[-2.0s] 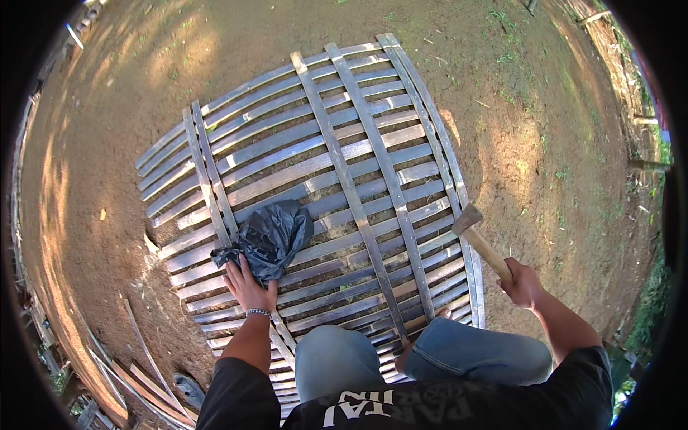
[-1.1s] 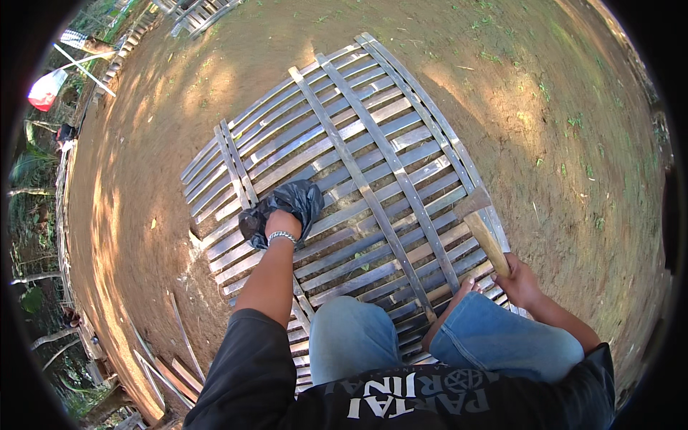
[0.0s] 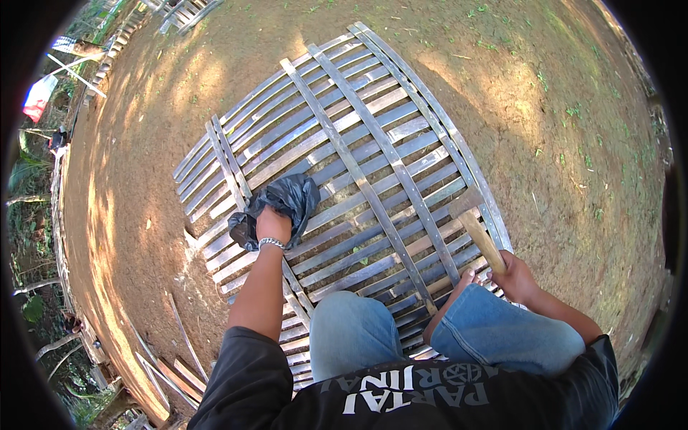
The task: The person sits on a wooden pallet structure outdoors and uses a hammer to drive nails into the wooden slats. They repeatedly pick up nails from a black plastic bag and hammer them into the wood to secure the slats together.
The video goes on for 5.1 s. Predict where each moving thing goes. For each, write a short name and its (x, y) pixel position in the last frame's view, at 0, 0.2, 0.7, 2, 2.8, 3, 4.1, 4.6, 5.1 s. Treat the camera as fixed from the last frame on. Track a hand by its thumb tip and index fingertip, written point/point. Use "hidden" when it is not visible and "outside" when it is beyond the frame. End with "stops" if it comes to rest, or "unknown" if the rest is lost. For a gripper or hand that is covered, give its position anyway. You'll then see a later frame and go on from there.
hatchet with wooden handle: (478, 231) (478, 230) (469, 232) (448, 206) (415, 154) (411, 153) (419, 147) (418, 153) (443, 147)
left hand: (280, 213)/(277, 214) (280, 214)/(278, 214) (277, 211)/(276, 211) (384, 143)/(380, 145) (382, 144)/(382, 145) (383, 144)/(382, 145) (384, 144)/(383, 146) (385, 146)/(384, 147) (369, 109)/(363, 96)
right hand: (489, 276)/(492, 261) (489, 275)/(491, 260) (484, 275)/(486, 260) (469, 247)/(471, 230) (440, 191)/(439, 169) (439, 187)/(435, 166) (443, 186)/(438, 164) (445, 187)/(440, 166) (457, 190)/(455, 168)

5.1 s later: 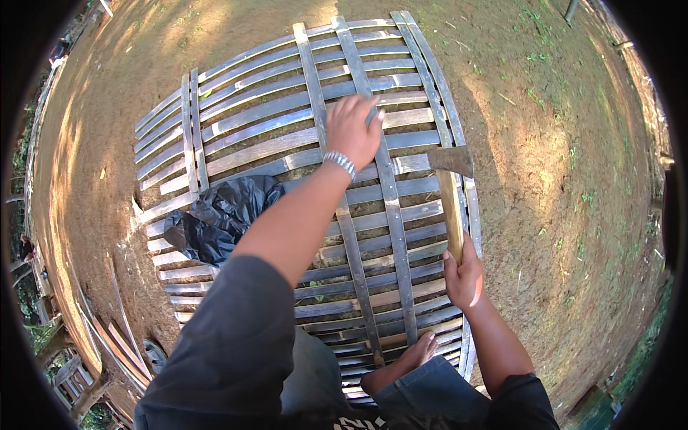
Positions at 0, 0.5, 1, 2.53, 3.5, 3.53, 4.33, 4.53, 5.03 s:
hatchet with wooden handle: (450, 199) (451, 202) (419, 201) (491, 188) (417, 206) (420, 208) (432, 221) (428, 222) (424, 217)
left hand: (379, 121)/(378, 102) (394, 111)/(391, 86) unknown
right hand: (448, 254)/(455, 228) (435, 255)/(443, 226) (433, 248)/(437, 221) (450, 243)/(451, 236) (426, 247)/(432, 225) (426, 248)/(432, 226) (407, 256)/(417, 247) (402, 252)/(411, 244) (398, 250)/(406, 240)

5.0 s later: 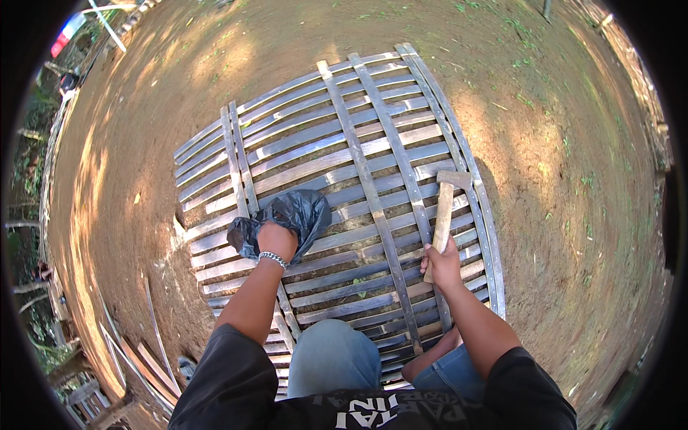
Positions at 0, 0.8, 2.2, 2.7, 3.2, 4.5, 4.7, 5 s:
hatchet with wooden handle: (444, 215) (440, 215) (440, 221) (444, 224) (436, 213) (426, 185) (441, 179) (455, 183)
small metal nail: hidden (236, 223) (396, 160) (400, 164) (401, 160) (401, 161) (403, 162) hidden
left hand: (288, 231)/(281, 236) (244, 214)/(241, 213) (396, 159)/(393, 159) (397, 165)/(397, 166) (397, 161)/(397, 162) (396, 162)/(396, 163) (399, 161)/(399, 162) (401, 164)/(402, 162)
right hand: (425, 246)/(432, 238) (422, 247)/(429, 236) (420, 256)/(428, 243) (422, 260)/(429, 251) (424, 254)/(429, 242) (438, 225)/(441, 202) (440, 221)/(446, 196) (441, 226)/(447, 208)

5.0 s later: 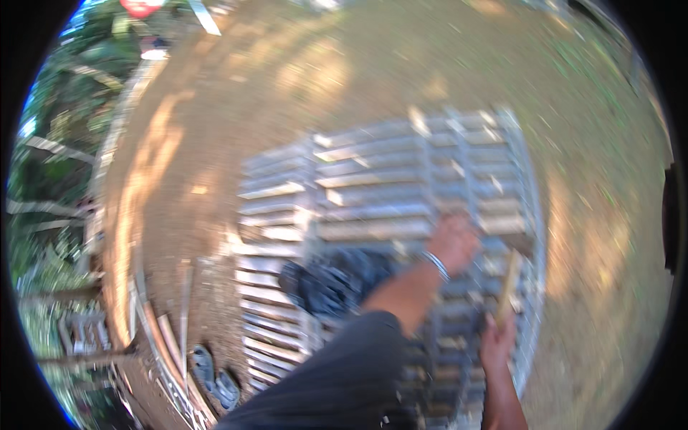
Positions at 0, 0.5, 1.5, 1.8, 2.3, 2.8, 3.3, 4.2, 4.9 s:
hatchet with wooden handle: (510, 277) (499, 273) (501, 270) (489, 274) (498, 276) (512, 254) (500, 269) (500, 264) (491, 266)
left hand: (464, 245)/(465, 242) (464, 246)/(467, 243) (472, 193)/(471, 179) (477, 192)/(475, 169) (474, 191)/(475, 170) (474, 192)/(475, 171) (476, 191)/(476, 171) (464, 241)/(460, 240) (465, 241)/(463, 243)
right hand: (483, 318)/(495, 300) (478, 306)/(492, 292) (473, 305)/(485, 292) (472, 318)/(486, 301) (485, 318)/(497, 294) (499, 306)/(512, 283) (471, 300)/(485, 289) (467, 295)/(485, 284) (480, 312)/(495, 291)

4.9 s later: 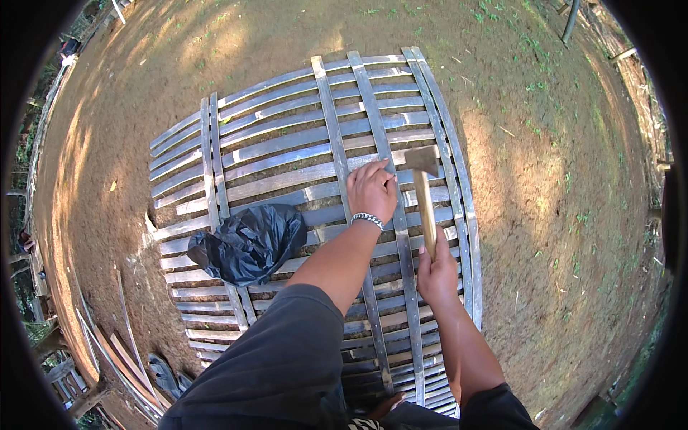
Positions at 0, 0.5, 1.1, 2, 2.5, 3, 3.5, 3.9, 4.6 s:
hatchet with wooden handle: (425, 201) (418, 202) (432, 198) (443, 233) (443, 210) (424, 210) (468, 204) (502, 220) (498, 209)
left hand: (392, 179)/(390, 181) (392, 178)/(391, 180) (392, 179)/(391, 181) (389, 138)/(386, 120) (394, 133)/(394, 111) stops
right hand: (421, 250)/(433, 226) (424, 250)/(432, 224) (424, 248)/(436, 220) (427, 281)/(441, 260) (426, 256)/(437, 230) (431, 253)/(442, 225) (436, 251)/(452, 224) (431, 256)/(445, 229) (434, 250)/(449, 226)

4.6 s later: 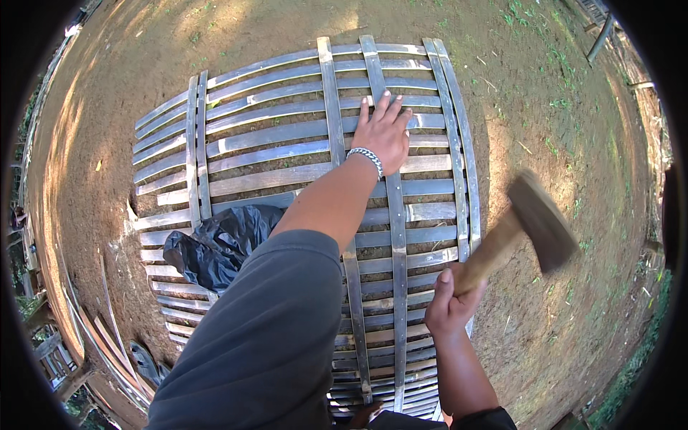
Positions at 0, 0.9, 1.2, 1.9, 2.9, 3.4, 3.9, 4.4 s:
hatchet with wooden handle: (507, 236) (482, 264) (474, 244) (400, 283) (389, 305) (393, 293) stops
left hand: (403, 133)/(406, 110) (404, 133)/(408, 112) (404, 133)/(408, 112) (414, 141)/(419, 118) (420, 141)/(421, 120) (396, 246)/(398, 215) (231, 245)/(230, 243) (243, 244)/(235, 248)
right hand: (433, 273)/(453, 249) (429, 273)/(444, 253) (428, 270)/(444, 251) (380, 328)/(396, 320) (526, 210)/(422, 178) (363, 328)/(389, 317) (364, 321)/(379, 318) (361, 319)/(375, 315)

